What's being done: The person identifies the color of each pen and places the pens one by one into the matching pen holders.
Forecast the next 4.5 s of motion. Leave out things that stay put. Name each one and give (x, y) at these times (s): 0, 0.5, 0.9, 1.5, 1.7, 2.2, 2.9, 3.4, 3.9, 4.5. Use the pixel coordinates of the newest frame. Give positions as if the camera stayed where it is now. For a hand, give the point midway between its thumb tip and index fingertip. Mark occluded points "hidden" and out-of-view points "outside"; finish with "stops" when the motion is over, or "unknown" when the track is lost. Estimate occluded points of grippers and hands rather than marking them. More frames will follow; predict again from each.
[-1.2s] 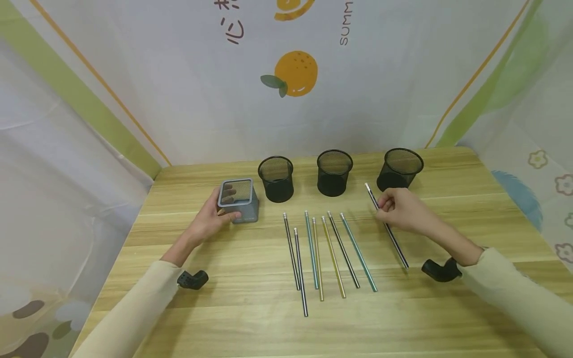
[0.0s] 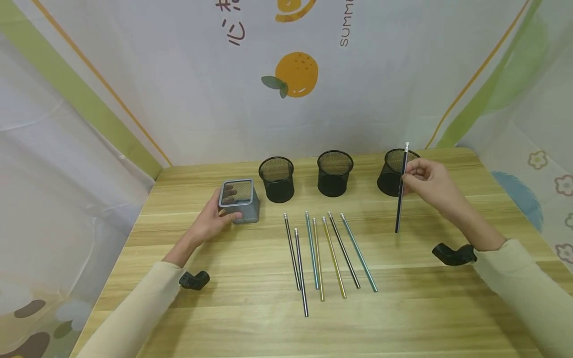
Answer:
dark blue pencil: (402, 188) (409, 177) (415, 170) (428, 160) (432, 154) (441, 143) (447, 132) (450, 130) (443, 139) (421, 157)
right hand: (399, 176) (409, 168) (415, 162) (430, 151) (434, 147) (445, 136) (452, 125) (454, 126) (447, 133) (424, 153)

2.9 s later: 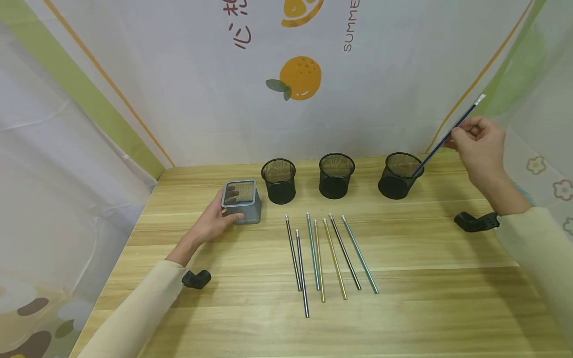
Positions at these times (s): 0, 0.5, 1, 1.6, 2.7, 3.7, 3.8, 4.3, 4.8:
dark blue pencil: (448, 136) (451, 133) (443, 143) (422, 160) (395, 173) stops
right hand: (452, 130) (455, 130) (447, 137) (425, 156) (417, 170) (372, 211) (369, 215) (357, 233) (351, 244)

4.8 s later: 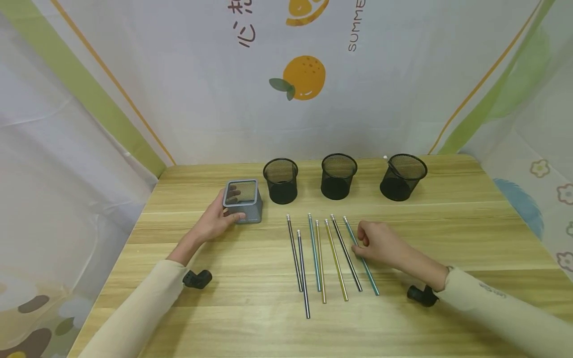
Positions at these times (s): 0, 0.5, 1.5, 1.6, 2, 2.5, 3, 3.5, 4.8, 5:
teal pencil: (361, 255) (365, 254) (368, 254) (369, 254) (372, 246) (372, 240) (371, 231) (372, 222) (374, 186) (375, 182)
right hand: (353, 245) (357, 246) (359, 246) (360, 245) (363, 239) (364, 232) (364, 226) (366, 218) (370, 188) (371, 184)

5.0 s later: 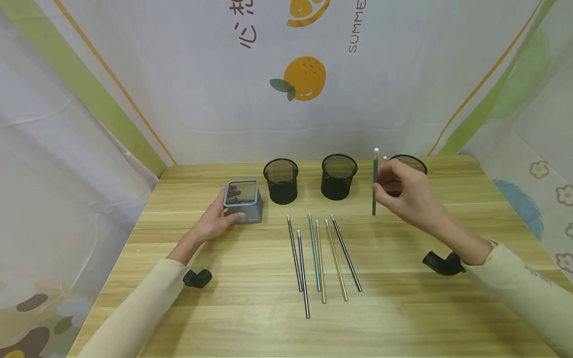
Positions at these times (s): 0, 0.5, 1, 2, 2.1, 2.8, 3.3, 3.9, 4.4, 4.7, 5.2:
teal pencil: (375, 182) (375, 168) (374, 156) (351, 149) (350, 149) (344, 163) (343, 170) (335, 177) stops
right hand: (371, 184) (372, 170) (370, 158) (349, 153) (348, 153) (340, 163) (340, 171) (344, 172) (343, 180) (343, 186) (343, 198)

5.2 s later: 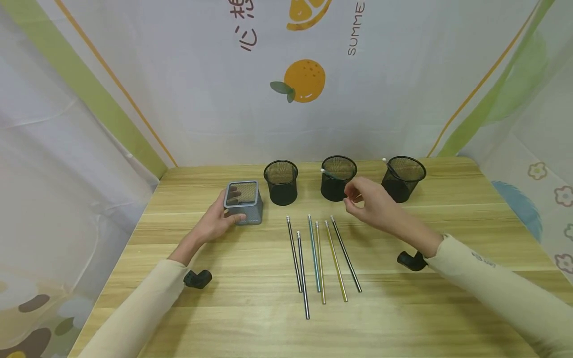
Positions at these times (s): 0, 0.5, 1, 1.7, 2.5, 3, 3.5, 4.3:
right hand: (343, 199) (343, 211) (340, 230) (338, 240) (341, 244) (341, 242) (342, 241) (343, 236)

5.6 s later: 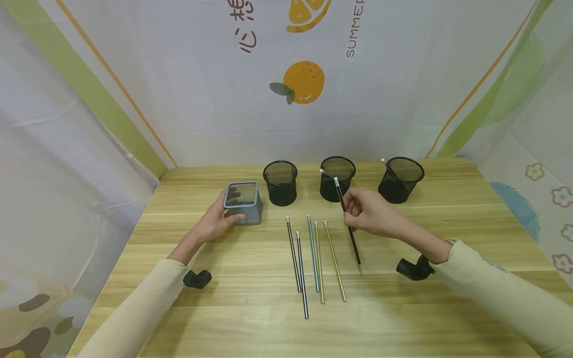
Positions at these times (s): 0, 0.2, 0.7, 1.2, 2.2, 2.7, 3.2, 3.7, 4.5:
black pencil: (347, 221) (346, 215) (341, 202) (341, 187) (316, 197) (304, 195) (298, 181) (287, 174) (289, 178)
right hand: (342, 214) (340, 211) (338, 200) (335, 186) (306, 196) (296, 193) (292, 181) (280, 176) (283, 180)

